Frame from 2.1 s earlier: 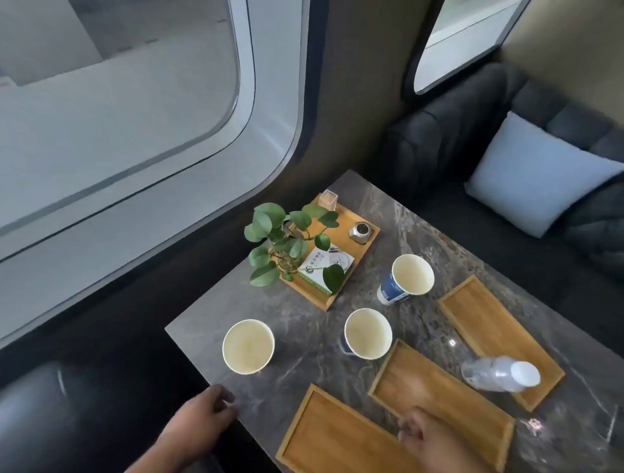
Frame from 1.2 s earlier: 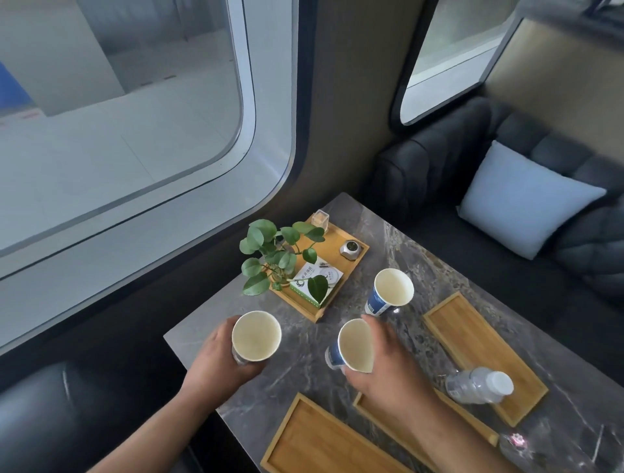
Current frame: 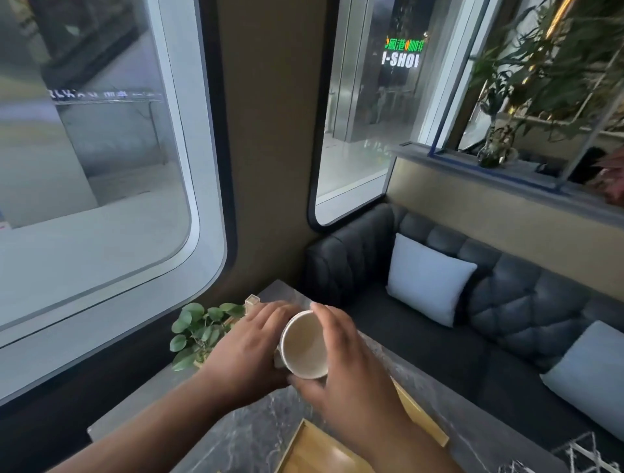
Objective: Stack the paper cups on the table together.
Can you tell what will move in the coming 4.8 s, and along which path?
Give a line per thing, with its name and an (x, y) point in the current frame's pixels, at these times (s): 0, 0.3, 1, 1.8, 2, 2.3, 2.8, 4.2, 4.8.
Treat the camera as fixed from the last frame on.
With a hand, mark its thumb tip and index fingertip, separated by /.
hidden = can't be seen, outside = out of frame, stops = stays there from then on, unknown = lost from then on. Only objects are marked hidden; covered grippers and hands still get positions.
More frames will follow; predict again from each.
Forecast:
blue and white paper cup: (288, 349) (251, 326) (239, 339) (325, 317) (385, 325) (569, 454) outside outside outside
blue and white paper cup: (304, 344) (258, 319) (245, 333) (331, 311) (392, 321) (587, 458) outside outside outside
blue and white paper cup: (301, 357) (301, 357) (296, 356) (418, 321) (493, 388) outside outside outside outside
left hand: (304, 368)/(301, 309) (262, 345)/(252, 298) (250, 354)/(243, 313) (338, 344)/(328, 299) (410, 373)/(399, 307) outside/(591, 397) outside outside outside
right hand: (284, 378)/(310, 299) (289, 355)/(299, 322) (287, 359)/(303, 324) (418, 375)/(467, 291) outside/(567, 365) outside outside outside outside

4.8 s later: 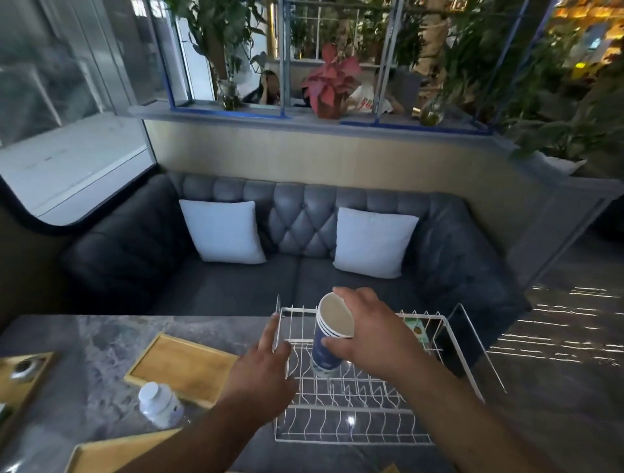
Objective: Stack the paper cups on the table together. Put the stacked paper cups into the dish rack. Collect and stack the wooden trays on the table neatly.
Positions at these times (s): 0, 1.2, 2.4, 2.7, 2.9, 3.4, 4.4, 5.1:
blue and white paper cup: (330, 339) (306, 333) stops
blue and white paper cup: (331, 330) (308, 323) stops
blue and white paper cup: (334, 320) (308, 311) stops
rectangular wooden tray: (391, 469) (391, 469) (391, 469) (391, 469) (391, 469) (391, 469) outside outside
left hand: (295, 378)/(290, 345) (296, 380)/(288, 343) outside outside outside outside outside outside
right hand: (322, 338)/(334, 285) (313, 342)/(334, 279) outside outside outside outside outside outside

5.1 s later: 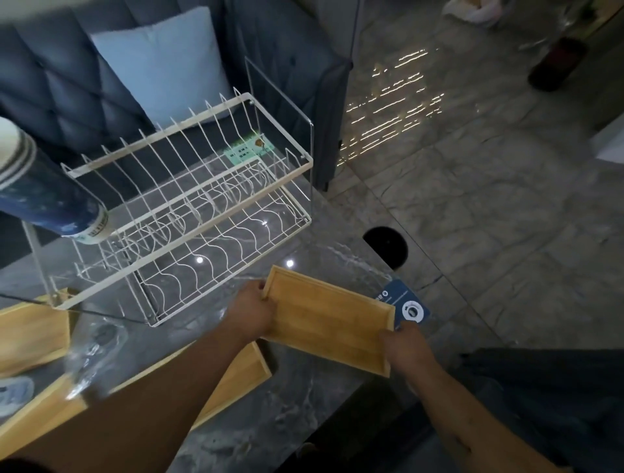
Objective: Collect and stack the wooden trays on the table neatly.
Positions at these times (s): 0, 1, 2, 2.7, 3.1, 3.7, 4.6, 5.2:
rectangular wooden tray: (328, 321) (177, 386) (184, 384) (208, 357) (223, 342) (251, 351) (179, 396) outside
rectangular wooden tray: (219, 382) (219, 382) (219, 382) (219, 382) (219, 382) (219, 382) (213, 379) outside
left hand: (271, 298)/(268, 288) (111, 427)/(120, 425) (118, 423)/(110, 412) (133, 391)/(140, 415) (148, 375)/(155, 385) (121, 367)/(134, 362) (87, 422)/(95, 411) outside
right hand: (384, 335)/(392, 329) (250, 335)/(251, 327) (249, 343)/(254, 335) (273, 322)/(275, 319) (294, 318)/(290, 309) (318, 324)/(310, 317) (248, 350)/(244, 332) (86, 468)/(89, 459)

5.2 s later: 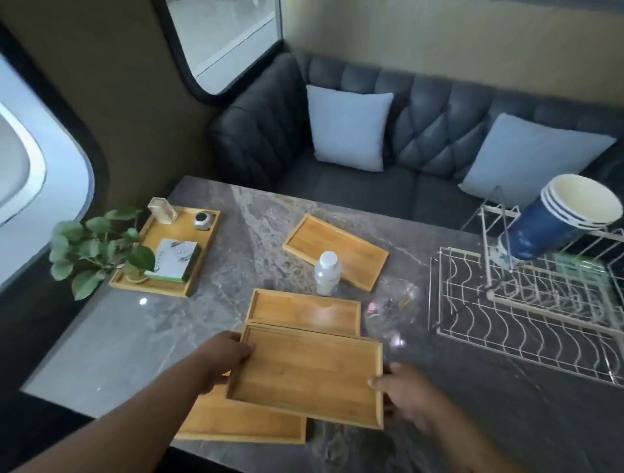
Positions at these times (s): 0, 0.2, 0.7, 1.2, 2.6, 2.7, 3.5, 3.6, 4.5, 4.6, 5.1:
rectangular wooden tray: (308, 375) (270, 388) (251, 410) (315, 400) (309, 409) (309, 409) (309, 409) (309, 409) (309, 409) (309, 409) hidden
rectangular wooden tray: (308, 373) (261, 384) (236, 402) (308, 396) hidden hidden hidden hidden hidden hidden hidden
rectangular wooden tray: (244, 417) (244, 417) (244, 417) (309, 399) hidden hidden hidden hidden hidden hidden hidden
rectangular wooden tray: (304, 317) (304, 317) (304, 317) (304, 317) (300, 320) (300, 319) (313, 318) (313, 325) (311, 386) stops
left hand: (252, 346)/(252, 348) (207, 358)/(206, 361) (186, 380)/(182, 378) (259, 369)/(248, 361) (259, 309)/(252, 305) (257, 307)/(250, 301) (259, 308)/(250, 297) (258, 313)/(254, 310) (251, 367)/(245, 373) (249, 371)/(242, 379) (262, 369)/(251, 370)
right hand: (370, 382)/(370, 377) (324, 386)/(323, 382) (299, 393)/(306, 393) (367, 398)/(374, 401) (336, 324)/(342, 315) (337, 321)/(345, 313) (361, 329)/(373, 321) (370, 336)/(378, 331) (377, 394)/(380, 392) (376, 395)/(381, 391) (366, 389)/(361, 395)

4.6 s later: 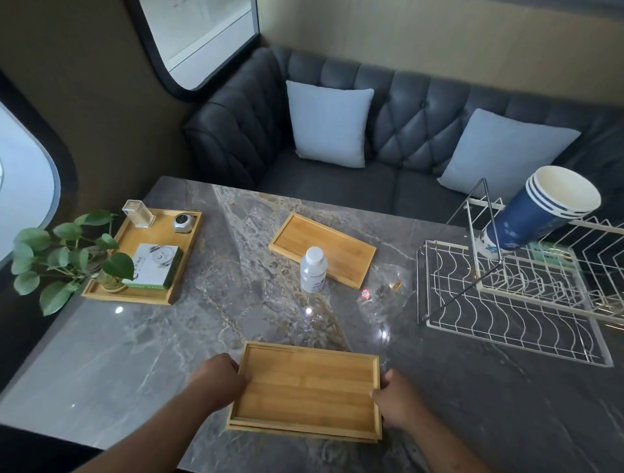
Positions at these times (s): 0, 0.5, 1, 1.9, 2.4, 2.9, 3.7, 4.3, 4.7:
rectangular wooden tray: (307, 389) (305, 390) (293, 369) (290, 381) stops
rectangular wooden tray: (323, 249) (323, 249) (323, 249) (323, 249) (322, 247) (320, 250) (315, 237) (300, 304) (298, 348)
left hand: (243, 377)/(236, 386) (257, 374)/(244, 375) (247, 349)/(234, 350) (268, 261)/(258, 250) (284, 250)/(277, 244) (284, 240)/(268, 238) (258, 229)/(251, 221) (235, 285)/(229, 290) (235, 327)/(224, 332)
right hand: (374, 392)/(378, 387) (363, 386)/(358, 393) (349, 366)/(347, 371) (355, 274)/(363, 271) (346, 265)/(360, 256) (353, 251)/(362, 248) (375, 238)/(370, 236) (371, 308)/(370, 304) (368, 352)/(364, 351)

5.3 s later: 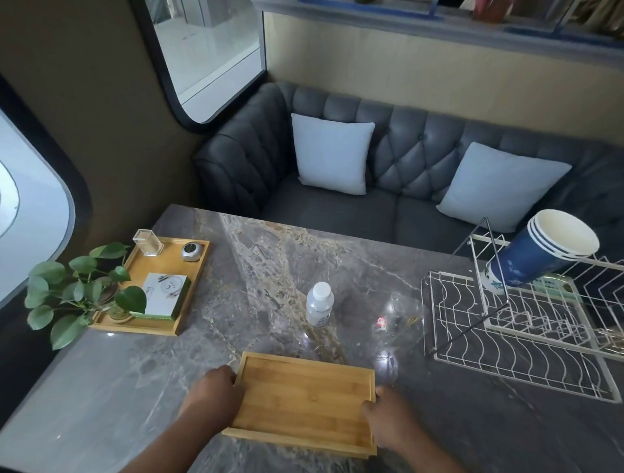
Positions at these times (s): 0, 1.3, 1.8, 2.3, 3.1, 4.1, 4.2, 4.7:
rectangular wooden tray: hidden hidden hidden (301, 356) (298, 342) stops
rectangular wooden tray: (302, 402) (302, 400) (306, 400) (292, 370) (294, 382) stops
left hand: (237, 379)/(232, 387) (261, 371)/(245, 383) (270, 381)/(274, 387) (246, 356)/(253, 343) (247, 395)/(242, 341) (246, 389)/(237, 331) (248, 389)/(237, 329) (240, 392)/(235, 336)
right hand: (366, 403)/(365, 406) (351, 409)/(353, 418) (357, 410)/(356, 409) (345, 373)/(344, 356) (342, 400)/(349, 349) (340, 395)/(346, 330) (328, 393)/(327, 332) (286, 384)/(274, 337)

